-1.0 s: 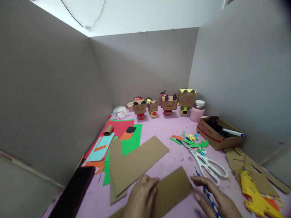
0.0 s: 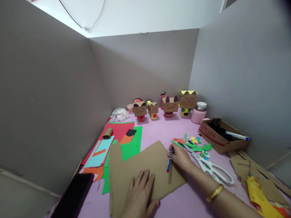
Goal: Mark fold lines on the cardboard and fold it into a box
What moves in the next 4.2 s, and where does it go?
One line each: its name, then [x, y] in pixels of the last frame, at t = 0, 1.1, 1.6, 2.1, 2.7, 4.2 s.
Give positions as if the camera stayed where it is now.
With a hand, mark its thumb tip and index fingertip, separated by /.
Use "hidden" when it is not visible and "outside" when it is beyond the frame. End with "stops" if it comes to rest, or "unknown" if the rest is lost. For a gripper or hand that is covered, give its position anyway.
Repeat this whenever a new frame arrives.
blue patterned pencil: [170, 159] [199, 176] [194, 177] [195, 186] [191, 186] [190, 184]
wide brown cardboard rectangle: [152, 187] [158, 202] [159, 195] [159, 194] [158, 190] [155, 192]
wide brown cardboard rectangle: [142, 160] [153, 167] [153, 163] stops
narrow brown cardboard strip: [115, 167] [115, 167] [115, 167] [115, 167] [115, 167] [114, 157]
left hand: [153, 203]/[154, 176] outside/[163, 195] [154, 211]/[165, 189] [154, 202]/[164, 191] [155, 198]/[161, 184] [117, 163]/[116, 153]
right hand: [167, 152]/[169, 150] [186, 165]/[189, 166] [187, 166]/[190, 165] [187, 167]/[188, 168] [184, 204]/[183, 182] [188, 200]/[182, 183]

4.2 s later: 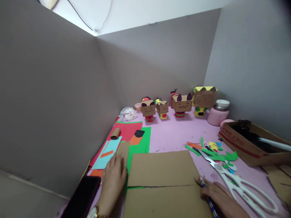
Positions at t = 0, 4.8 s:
blue patterned pencil: [209, 200] outside
wide brown cardboard rectangle: [166, 203] outside
narrow brown cardboard strip: [121, 160] [119, 171]
left hand: [124, 167]/[123, 156] outside
right hand: outside/[199, 197] outside

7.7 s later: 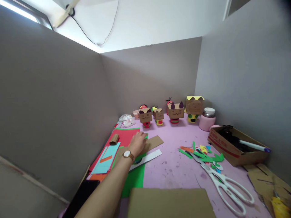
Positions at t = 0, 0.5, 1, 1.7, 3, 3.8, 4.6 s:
white card strip: [146, 159] [154, 179] [165, 207] outside outside outside outside
left hand: [150, 144]/[149, 138] [167, 182]/[168, 178] unknown

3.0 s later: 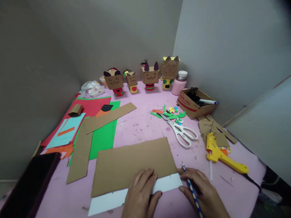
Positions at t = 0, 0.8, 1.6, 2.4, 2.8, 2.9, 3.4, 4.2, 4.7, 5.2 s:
blue patterned pencil: [192, 190] [195, 191] [203, 193] [184, 195] [174, 198] [174, 198] [174, 198] [175, 199] [190, 192] [179, 194]
left hand: [159, 190]/[157, 175] [154, 190]/[154, 183] [154, 191]/[155, 183] [153, 190]/[156, 185] [152, 193]/[156, 182] [151, 193]/[156, 184] [151, 193]/[156, 184] [151, 193]/[156, 185] [152, 194]/[156, 186] [152, 195]/[157, 186]
right hand: [182, 185]/[181, 180] [186, 183]/[183, 181] [188, 179]/[187, 183] [174, 184]/[170, 184] [165, 186]/[163, 195] [165, 186]/[163, 195] [165, 186]/[163, 195] [166, 186]/[165, 196] [177, 186]/[177, 175] [171, 188]/[168, 181]

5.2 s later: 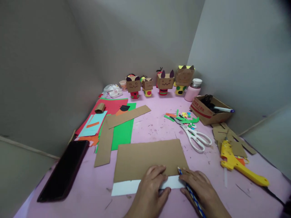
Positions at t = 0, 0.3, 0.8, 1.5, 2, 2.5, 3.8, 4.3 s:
blue patterned pencil: [191, 193] [192, 192] [198, 192] [199, 194] [199, 193] [197, 192] [185, 190] [187, 193]
white card strip: [152, 185] [151, 185] [149, 191] [128, 192] [129, 191] [129, 188] [129, 186] [129, 189]
left hand: [166, 188]/[171, 180] [146, 175]/[152, 171] [161, 191]/[164, 186] [140, 194]/[146, 185] [140, 192]/[147, 185] [141, 191]/[147, 184] [142, 191]/[147, 182] [146, 191]/[146, 182]
right hand: [184, 186]/[180, 180] [184, 186]/[180, 181] [186, 180]/[181, 178] [186, 178]/[181, 178] [187, 178]/[181, 178] [190, 180]/[182, 179] [173, 185]/[176, 176] [174, 185]/[176, 176]

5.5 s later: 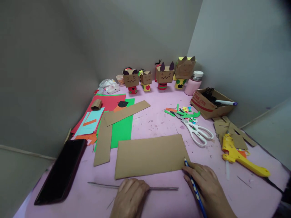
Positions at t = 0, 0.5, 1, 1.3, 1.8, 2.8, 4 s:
blue patterned pencil: [195, 188] [196, 189] [185, 192] [185, 190] [188, 189] [190, 186] [189, 187]
left hand: [142, 191]/[150, 189] [145, 187]/[148, 177] [143, 188]/[146, 175] [103, 182]/[109, 170] [151, 189]/[156, 185] [149, 187]/[154, 180] [147, 186]/[153, 183]
right hand: [189, 177]/[183, 170] [188, 179]/[182, 170] [177, 189]/[174, 178] [178, 192]/[175, 180] [178, 184]/[174, 176] [181, 179]/[176, 175] [181, 181]/[177, 175]

